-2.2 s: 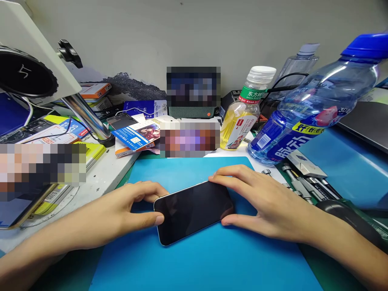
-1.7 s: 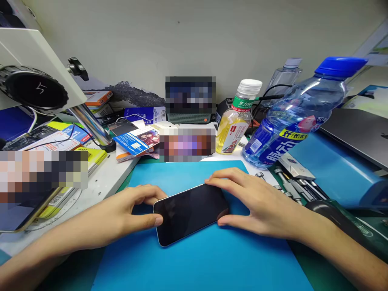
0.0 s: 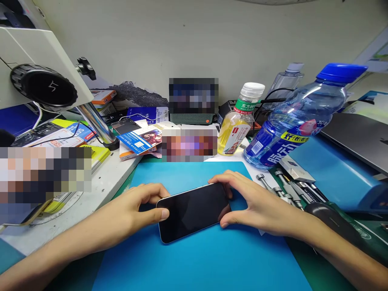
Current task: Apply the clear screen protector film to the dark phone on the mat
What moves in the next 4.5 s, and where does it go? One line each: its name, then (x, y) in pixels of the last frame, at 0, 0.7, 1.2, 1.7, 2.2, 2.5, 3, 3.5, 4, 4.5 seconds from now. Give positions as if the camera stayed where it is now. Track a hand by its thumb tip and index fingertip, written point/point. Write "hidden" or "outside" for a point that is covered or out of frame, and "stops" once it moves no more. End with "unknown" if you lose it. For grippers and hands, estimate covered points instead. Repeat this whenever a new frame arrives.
left hand: (172, 209)/(164, 212) (177, 203)/(167, 212) (177, 200)/(172, 209) stops
right hand: (214, 224)/(208, 186) (209, 268)/(187, 213) (205, 249)/(187, 212) (212, 220)/(198, 208) (221, 205)/(206, 205) (223, 201)/(209, 204) (227, 196)/(215, 202) (230, 193)/(219, 201) (232, 191)/(221, 200) (236, 184)/(225, 193)

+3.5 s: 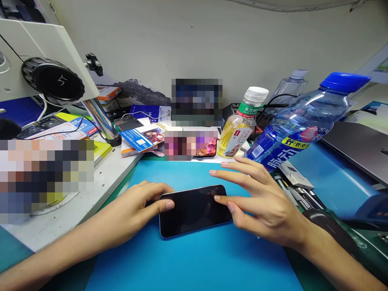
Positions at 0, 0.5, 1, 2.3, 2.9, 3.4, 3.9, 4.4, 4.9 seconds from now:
left hand: (176, 199)/(173, 208) (175, 199)/(173, 206) (177, 199)/(173, 206) (177, 201)/(171, 208) (177, 203)/(170, 211) (174, 199)/(173, 203) (177, 201)/(173, 199) stops
right hand: (229, 195)/(218, 202) (231, 193)/(219, 201) (235, 186)/(224, 195) (203, 189)/(223, 202) (216, 194)/(204, 196) (226, 231)/(205, 189) (213, 234)/(202, 195) (193, 232)/(192, 190) (158, 235)/(167, 188)

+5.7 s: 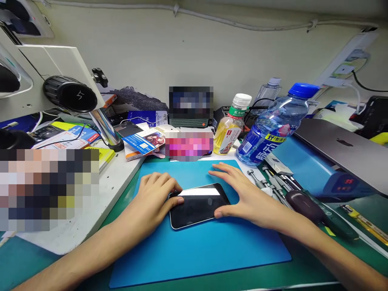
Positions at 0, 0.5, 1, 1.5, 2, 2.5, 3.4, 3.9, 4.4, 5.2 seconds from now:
left hand: (178, 195)/(178, 195) (183, 197)/(180, 196) (189, 224)/(187, 193) (188, 224)/(188, 196) (188, 224)/(189, 195) (188, 222)/(187, 193) (190, 226)/(186, 196) (193, 226)/(186, 194) (197, 226)/(186, 192) (187, 225)/(183, 195)
right hand: (209, 215)/(206, 174) (243, 199)/(231, 188) (240, 229)/(226, 205) (232, 221)/(223, 199) (219, 201)/(214, 185) (231, 231)/(225, 200) (243, 216)/(229, 213) (243, 216)/(232, 215) (240, 215)/(230, 215) (216, 238)/(208, 207)

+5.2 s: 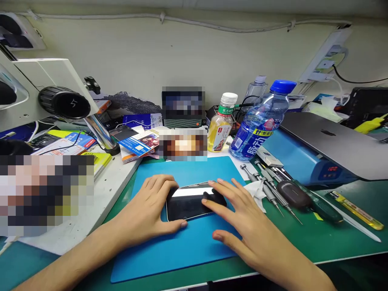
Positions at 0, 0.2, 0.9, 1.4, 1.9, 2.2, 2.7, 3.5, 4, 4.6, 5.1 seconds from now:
left hand: (184, 220)/(179, 192) (184, 220)/(178, 191) (184, 223)/(177, 192) (184, 221)/(178, 192) (185, 220)/(179, 193) (185, 219)/(179, 193) (188, 226)/(178, 192) (189, 235)/(179, 193) (186, 221)/(179, 194) (186, 222)/(185, 186) (187, 220)/(198, 201)
right hand: (211, 229)/(202, 201) (210, 210)/(202, 192) (205, 226)/(199, 198) (206, 219)/(202, 198) (200, 243)/(189, 214) (196, 247)/(184, 215) (210, 228)/(194, 213) (188, 249)/(174, 218) (231, 221)/(213, 204) (203, 210)/(196, 185) (204, 213)/(192, 184)

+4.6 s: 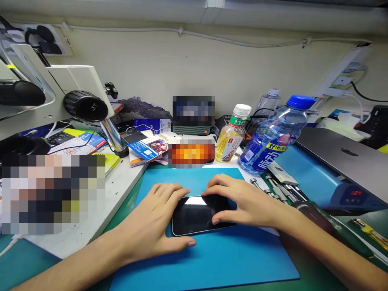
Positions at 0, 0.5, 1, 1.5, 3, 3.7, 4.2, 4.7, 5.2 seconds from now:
left hand: (190, 238)/(191, 198) (192, 236)/(204, 216) (189, 233)/(210, 225) (191, 238)/(211, 228) (191, 232)/(193, 201) (188, 230)/(186, 206) (181, 223)/(185, 211) (171, 231)/(189, 216) (171, 229)/(187, 214)
right hand: (210, 226)/(203, 198) (211, 230)/(198, 196) (211, 203)/(199, 196) (213, 206)/(203, 196) (207, 196)/(203, 195) (216, 192)/(207, 199) stops

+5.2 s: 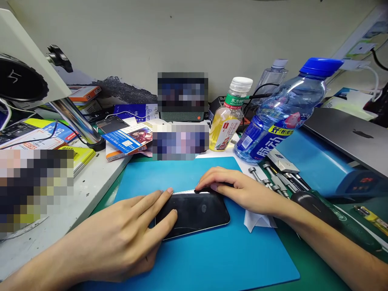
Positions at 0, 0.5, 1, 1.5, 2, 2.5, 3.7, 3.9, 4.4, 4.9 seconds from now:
left hand: (154, 232)/(174, 212) (158, 231)/(175, 213) (159, 230)/(176, 206) (160, 229)/(177, 205) (157, 229)/(175, 204) (158, 228)/(174, 206) (159, 223)/(172, 205) (159, 223)/(172, 206) stops

